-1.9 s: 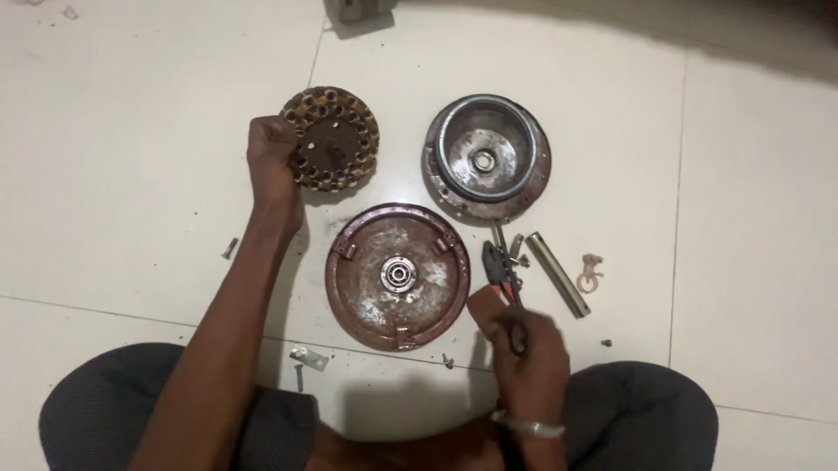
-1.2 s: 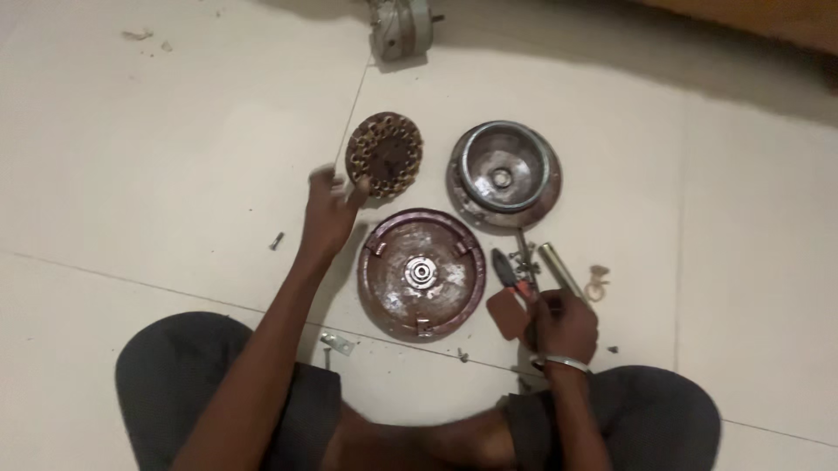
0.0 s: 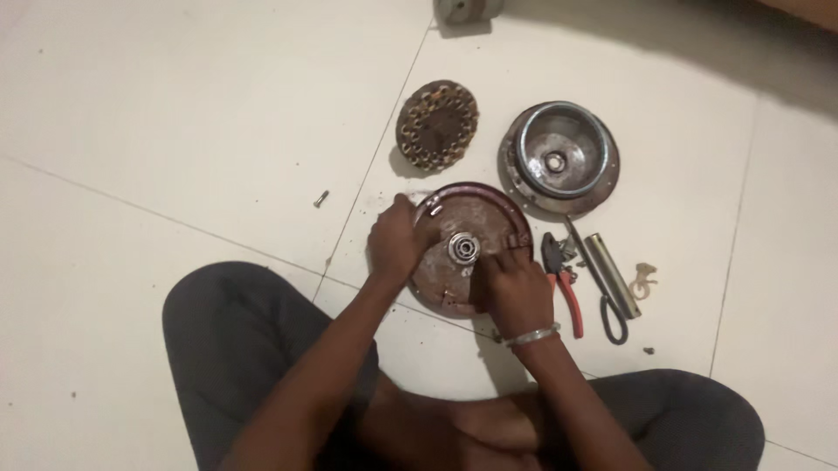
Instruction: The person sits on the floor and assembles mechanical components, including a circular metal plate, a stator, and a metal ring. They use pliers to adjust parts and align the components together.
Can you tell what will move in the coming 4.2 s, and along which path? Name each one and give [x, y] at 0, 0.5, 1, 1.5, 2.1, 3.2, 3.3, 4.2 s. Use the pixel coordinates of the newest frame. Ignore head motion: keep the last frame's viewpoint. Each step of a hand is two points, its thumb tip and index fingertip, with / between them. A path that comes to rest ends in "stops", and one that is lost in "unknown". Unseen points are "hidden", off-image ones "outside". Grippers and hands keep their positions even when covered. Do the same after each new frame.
reddish-brown sandpaper piece: [487, 277] [478, 292] [469, 298] [482, 299] [510, 280] [510, 285] [516, 261] [486, 239]
left hand: [440, 231]/[411, 213] [440, 225]/[425, 207] [441, 231]/[430, 209] [442, 231]/[431, 215] [446, 229]/[434, 210] [447, 232]/[427, 208] [449, 234]/[425, 206] [471, 247]/[434, 208]
right hand: [490, 286]/[484, 266] [484, 312]/[477, 292] [491, 330]/[474, 283] [497, 320]/[490, 281] [502, 316]/[489, 274] [514, 273]/[526, 273] [519, 261]/[532, 253] [487, 236]/[491, 243]

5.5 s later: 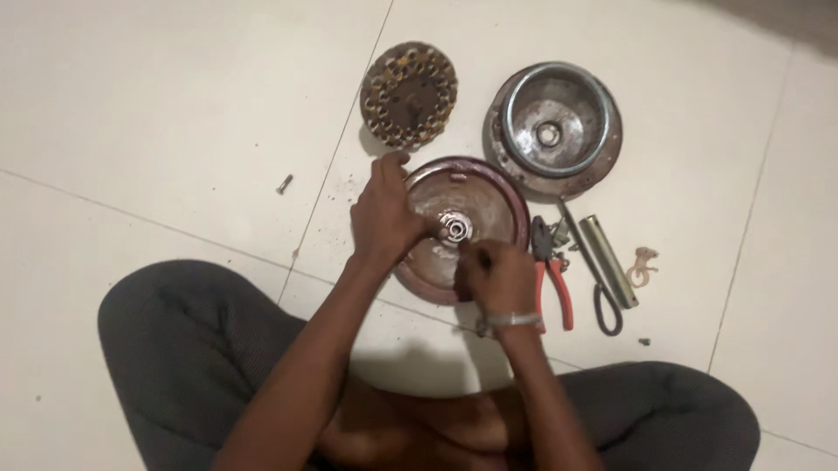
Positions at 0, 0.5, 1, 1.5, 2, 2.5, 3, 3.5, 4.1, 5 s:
maroon round motor cover with three lugs: [457, 229] [460, 229] [463, 229] [464, 231] [466, 228] [466, 231] [467, 232] [470, 236] stops
reddish-brown sandpaper piece: [469, 266] [477, 224] [482, 234] [484, 240] hidden hidden hidden hidden hidden [462, 198]
left hand: [445, 235]/[403, 163] [451, 235]/[416, 185] [453, 234]/[419, 186] [453, 232]/[428, 177] [439, 224]/[423, 171] [454, 237]/[426, 180] [440, 195]/[421, 183] [440, 190]/[426, 190] [448, 195]/[430, 192] [424, 171]/[422, 190]
right hand: [463, 242]/[469, 251] [474, 218]/[479, 214] [479, 230]/[480, 217] [476, 232]/[479, 223] [457, 208]/[453, 197] [501, 197]/[506, 193] [490, 190]/[487, 164] [474, 192]/[468, 173] [471, 198]/[467, 180] [463, 196]/[464, 182]

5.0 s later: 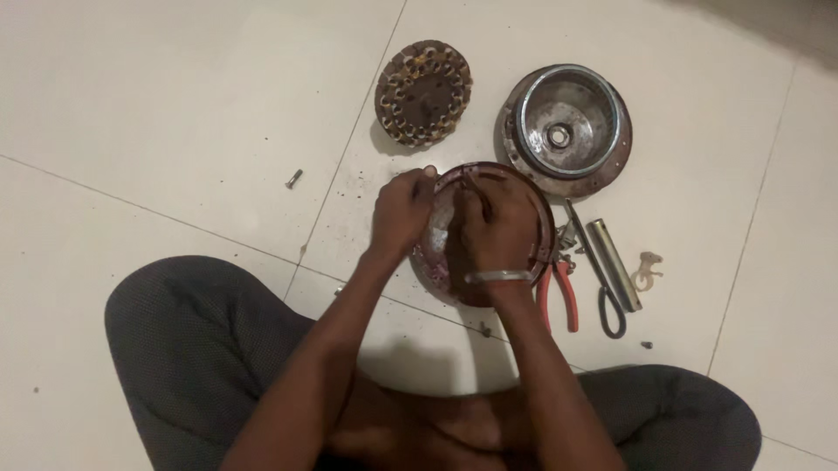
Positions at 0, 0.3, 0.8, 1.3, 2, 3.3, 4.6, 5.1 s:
stator with copper windings and shaft: [423, 93] [423, 93] [423, 93] [423, 93] [423, 93] [513, 107] [451, 195] [494, 199]
maroon round motor cover with three lugs: [481, 234] [484, 234] [474, 218] [488, 207] [448, 207] [430, 224] [432, 239] [455, 218]
reddish-brown sandpaper piece: [471, 196] [458, 189] [433, 243] [596, 308] [582, 287] hidden hidden hidden
left hand: [434, 169]/[430, 187] [429, 168]/[434, 186] [423, 160]/[434, 171] [440, 232]/[457, 212] [441, 229]/[458, 223] [405, 172]/[385, 152] [457, 129]/[488, 145] [413, 207]/[401, 193]
right hand: [473, 194]/[474, 180] [451, 191]/[449, 178] [432, 227]/[428, 216] [581, 289]/[585, 279] [575, 281]/[575, 265] [498, 116]/[541, 82] [513, 160]/[513, 146] [538, 167]/[531, 160]

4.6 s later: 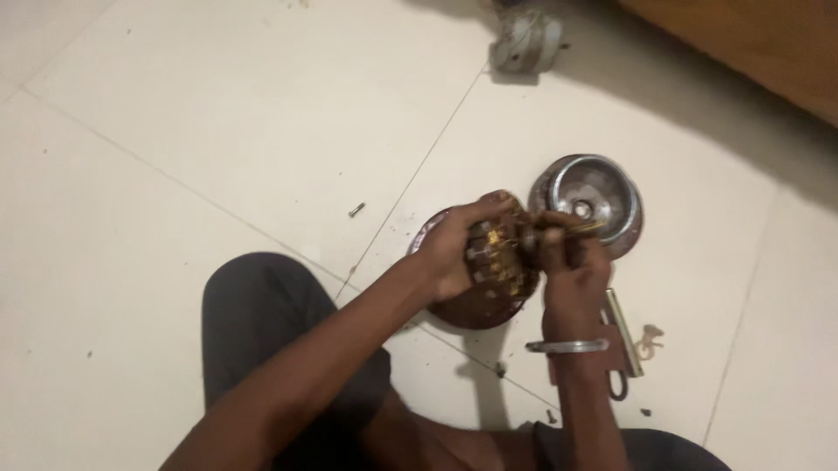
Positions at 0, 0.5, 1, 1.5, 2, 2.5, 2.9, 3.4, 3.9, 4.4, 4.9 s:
stator with copper windings and shaft: [500, 245] [523, 259] [506, 258] [488, 256] [477, 260] [486, 257] stops
maroon round motor cover with three lugs: [471, 281] [480, 272] [489, 270] [494, 269] [488, 266] [487, 265] [487, 265] [484, 268] [485, 269] [490, 267] [495, 266]
left hand: [509, 195]/[528, 212] [444, 256]/[434, 242] [470, 226]/[461, 250] [471, 224]/[457, 250] [444, 239]/[439, 235] [437, 241]/[436, 239] [436, 241]/[434, 236] [470, 267]/[438, 247] [466, 245]/[438, 245] [449, 232]/[441, 240] [456, 235]/[451, 231]
right hand: [551, 227]/[549, 216] [562, 238]/[556, 233] [548, 241]/[548, 232] [531, 243]/[529, 239] [500, 266]/[493, 248] [508, 266]/[501, 254] [498, 262]/[499, 248] [504, 277]/[496, 261] [483, 268]/[513, 249] [530, 268]/[523, 258] [507, 238]/[547, 261]

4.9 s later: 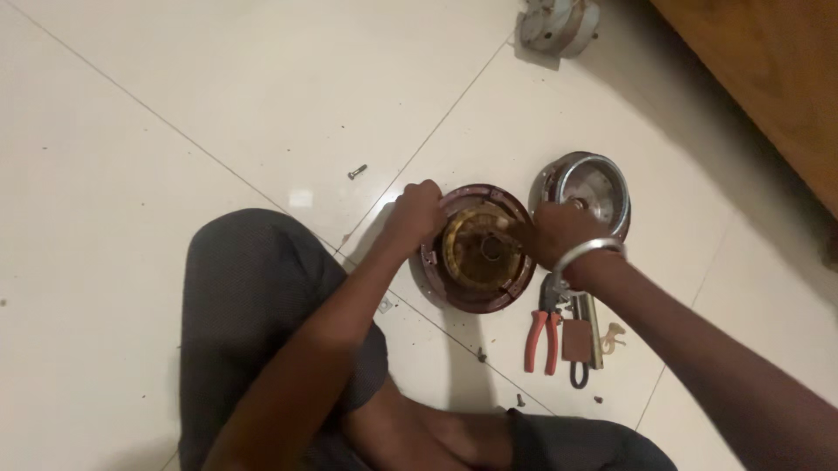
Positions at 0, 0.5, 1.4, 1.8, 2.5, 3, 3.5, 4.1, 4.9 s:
stator with copper windings and shaft: [482, 247] [483, 245] [481, 244] [483, 245] [479, 247] [479, 247] [463, 240] [489, 257] [464, 246]
left hand: [442, 211]/[437, 206] [444, 209]/[437, 206] [441, 214]/[435, 209] [443, 211]/[435, 208] [448, 201]/[433, 195] [429, 221]/[420, 206] [415, 209]/[408, 185] [402, 218]/[400, 216] [407, 220]/[402, 218]
right hand: [503, 225]/[536, 254] [522, 256]/[519, 243] [525, 250]/[519, 240] [503, 250]/[520, 257] [546, 297]/[548, 292] [452, 284]/[504, 261] [460, 281]/[500, 223] [472, 319]/[472, 296] [466, 290]/[484, 250]

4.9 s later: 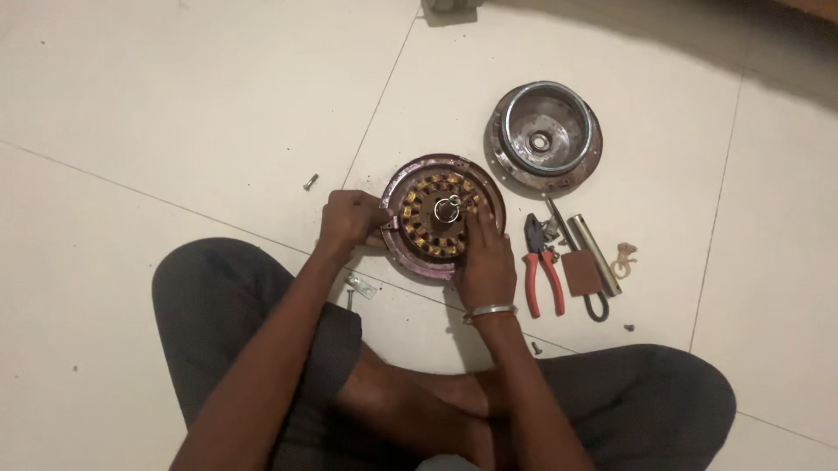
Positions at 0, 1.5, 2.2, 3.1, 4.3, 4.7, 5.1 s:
silver metal rotor ring: [546, 128] [545, 128] [602, 154] [480, 289] [439, 343] [442, 209] [440, 218]
left hand: [387, 211]/[385, 211] [406, 212]/[381, 218] [391, 166]/[375, 163] [389, 281]/[403, 260] [386, 340]/[383, 305] [390, 197]/[396, 181] [391, 203]/[392, 197]
right hand: [467, 258]/[472, 215] [520, 175]/[535, 158] [675, 207]/[653, 214] [577, 295]/[529, 257] [496, 342]/[500, 309] [491, 209]/[501, 219] [479, 221]/[489, 231]

